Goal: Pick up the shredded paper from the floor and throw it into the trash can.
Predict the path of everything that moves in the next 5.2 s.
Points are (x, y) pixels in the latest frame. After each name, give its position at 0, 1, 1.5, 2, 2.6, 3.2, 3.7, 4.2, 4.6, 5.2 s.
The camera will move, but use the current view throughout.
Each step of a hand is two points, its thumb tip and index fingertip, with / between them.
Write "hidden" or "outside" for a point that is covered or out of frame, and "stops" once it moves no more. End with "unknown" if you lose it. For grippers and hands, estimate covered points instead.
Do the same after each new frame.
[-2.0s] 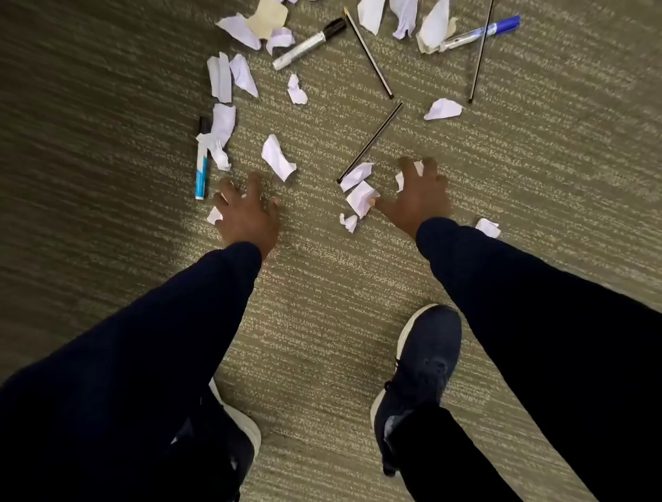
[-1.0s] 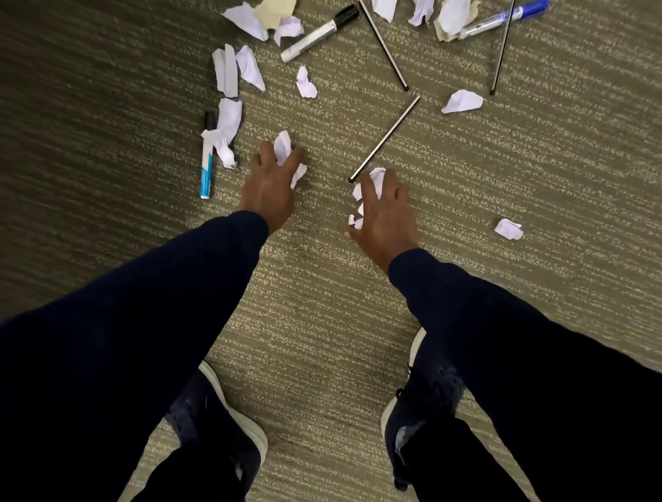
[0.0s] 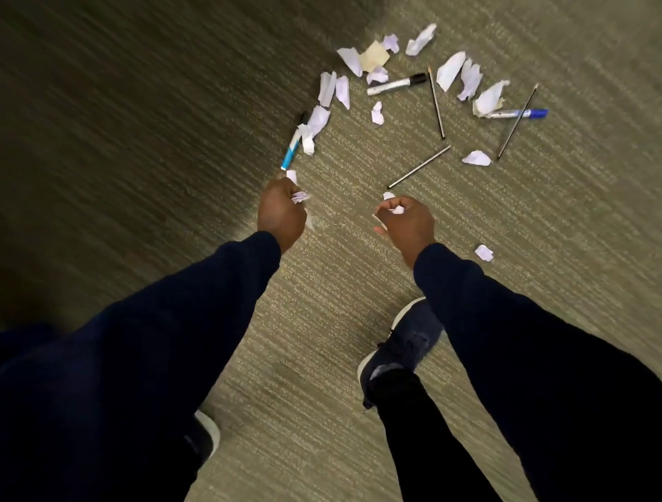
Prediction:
white paper scraps: (297, 189) outside outside outside hidden hidden hidden hidden hidden hidden
crumpled white paper scraps: (394, 208) outside hidden hidden hidden hidden hidden hidden hidden hidden
crumpled white paper scraps: (477, 158) (477, 158) (477, 158) (477, 158) (477, 158) (477, 158) (477, 158) (477, 158) (460, 167) (464, 157)
left hand: (292, 203)/(297, 203) outside outside outside (248, 246)/(245, 248) (431, 231)/(420, 227) (383, 215)/(401, 199) (377, 184)/(386, 187) (368, 124)/(389, 109) (357, 135)/(362, 125)
right hand: (378, 211)/(381, 211) outside outside outside (289, 265)/(290, 261) (501, 268)/(493, 271) (474, 262)/(484, 247) (476, 194)/(477, 189) (469, 166)/(469, 167) (464, 153)/(469, 156)

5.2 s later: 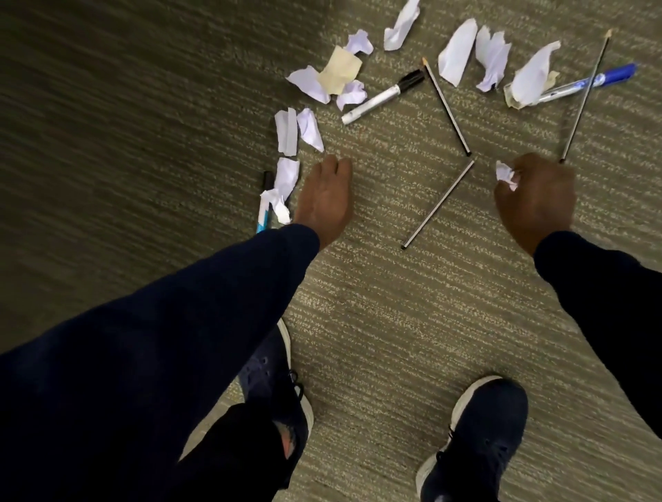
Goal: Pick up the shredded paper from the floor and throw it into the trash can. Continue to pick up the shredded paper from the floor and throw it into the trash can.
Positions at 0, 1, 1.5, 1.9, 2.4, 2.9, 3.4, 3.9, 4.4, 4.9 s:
white paper strips: (282, 187) (288, 164) (293, 171) (267, 232) (99, 398) outside outside outside hidden hidden
crumpled white paper scraps: (506, 175) (318, 133) (347, 205) (356, 231) outside outside outside hidden hidden hidden
left hand: (338, 186)/(343, 170) (283, 185)/(285, 159) (279, 187)/(283, 164) (230, 204)/(242, 209) outside outside outside outside outside outside
right hand: (505, 172)/(514, 172) (326, 127)/(322, 119) (354, 200)/(349, 206) (359, 226)/(350, 229) (139, 367)/(164, 427) outside outside outside outside outside

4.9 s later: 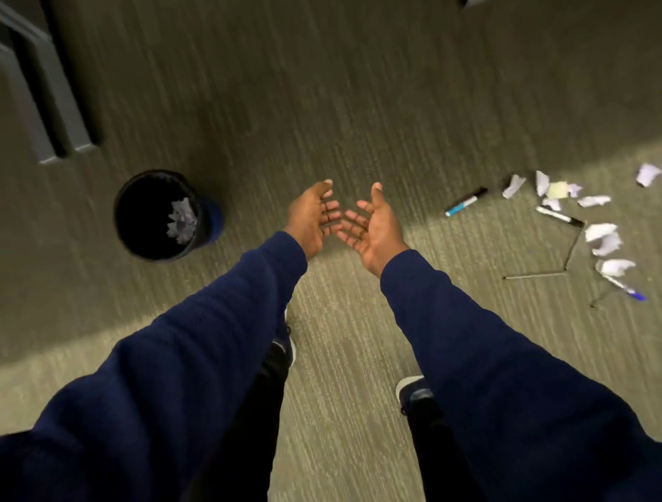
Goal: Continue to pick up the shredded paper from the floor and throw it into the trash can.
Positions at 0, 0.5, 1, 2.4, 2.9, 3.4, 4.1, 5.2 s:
folded white paper scraps: (514, 186) (514, 186) (514, 186) (525, 197) (519, 201) (580, 172) (534, 158) (121, 222)
beige and white paper scraps: (558, 190) (558, 190) (558, 190) (546, 188) (582, 203) (630, 173) (631, 153) (134, 205)
left hand: (332, 186)/(336, 196) (627, 241)/(617, 253) (623, 238)/(593, 246) (522, 187)/(532, 186) (519, 191)/(524, 193) (581, 161)/(584, 160) (528, 150)/(539, 145) (106, 216)/(112, 213)
right hand: (373, 186)/(352, 203) outside/(607, 274) outside/(624, 265) (559, 195)/(557, 185) (573, 205)/(571, 206) (615, 176)/(615, 178) (608, 167)/(609, 165) (130, 216)/(132, 214)

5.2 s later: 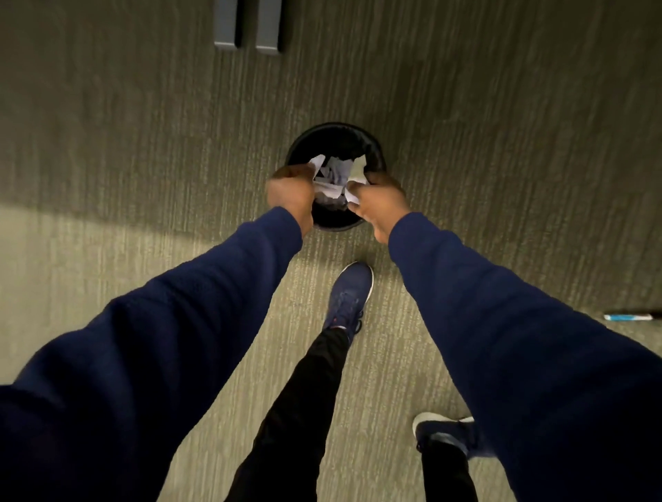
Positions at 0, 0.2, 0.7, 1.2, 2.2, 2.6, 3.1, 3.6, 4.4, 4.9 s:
left hand: (319, 171)/(322, 167) (315, 166)/(319, 164) (464, 217)/(463, 224) outside outside outside outside outside outside outside
right hand: (348, 187)/(347, 183) (348, 184)/(355, 172) (508, 248)/(504, 235) outside outside outside outside outside outside outside

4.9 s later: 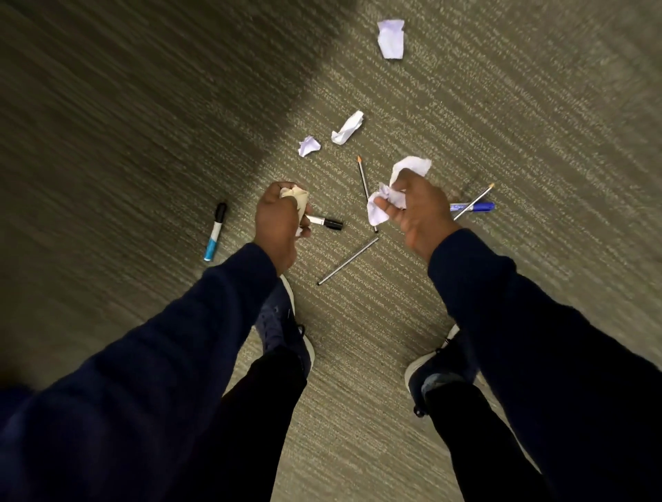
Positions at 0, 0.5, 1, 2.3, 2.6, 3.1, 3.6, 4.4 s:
crumpled white and tan paper: (296, 202) (176, 194) outside outside outside hidden hidden hidden
white and lilac paper scraps: (403, 177) (251, 120) outside outside outside hidden hidden hidden
left hand: (294, 205)/(303, 193) (188, 223)/(198, 184) outside outside outside outside outside outside
right hand: (392, 184)/(392, 183) (248, 126)/(227, 125) outside outside outside outside outside outside/(75, 465)

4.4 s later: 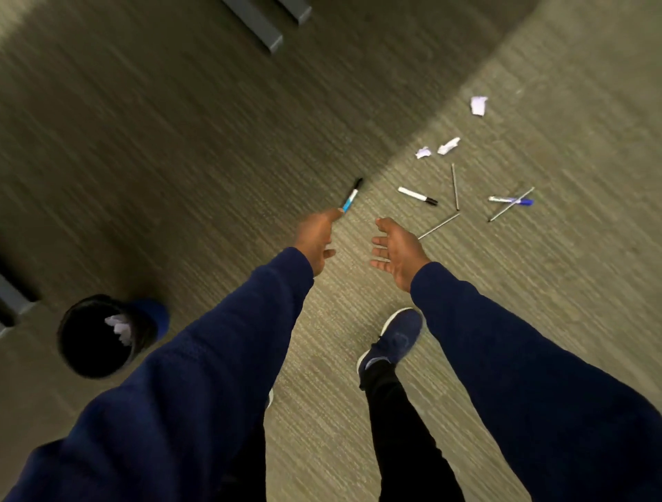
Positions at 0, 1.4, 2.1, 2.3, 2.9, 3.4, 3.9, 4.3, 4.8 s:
long white paper scrap: (449, 146) (449, 146) (449, 146) (446, 150) (462, 119) (466, 116) (466, 116) (466, 116) (468, 134)
squarish lilac-white paper scrap: (478, 106) (478, 106) (478, 106) (478, 106) (480, 96) (491, 117) (517, 165) (502, 166) (497, 166)
left hand: (343, 209)/(336, 218) (477, 123)/(454, 122) (432, 163)/(433, 141) (428, 161)/(429, 150) (416, 162)/(425, 156) (421, 166)/(427, 162) (456, 164)/(458, 167) (480, 129)/(470, 100) (467, 137)/(459, 144)
right hand: (375, 221)/(373, 228) (494, 115)/(494, 121) (457, 153)/(446, 138) (458, 147)/(448, 141) (472, 118)/(473, 117) (486, 120)/(494, 121) (523, 158)/(517, 166) (506, 160)/(504, 168) (500, 161)/(496, 169)

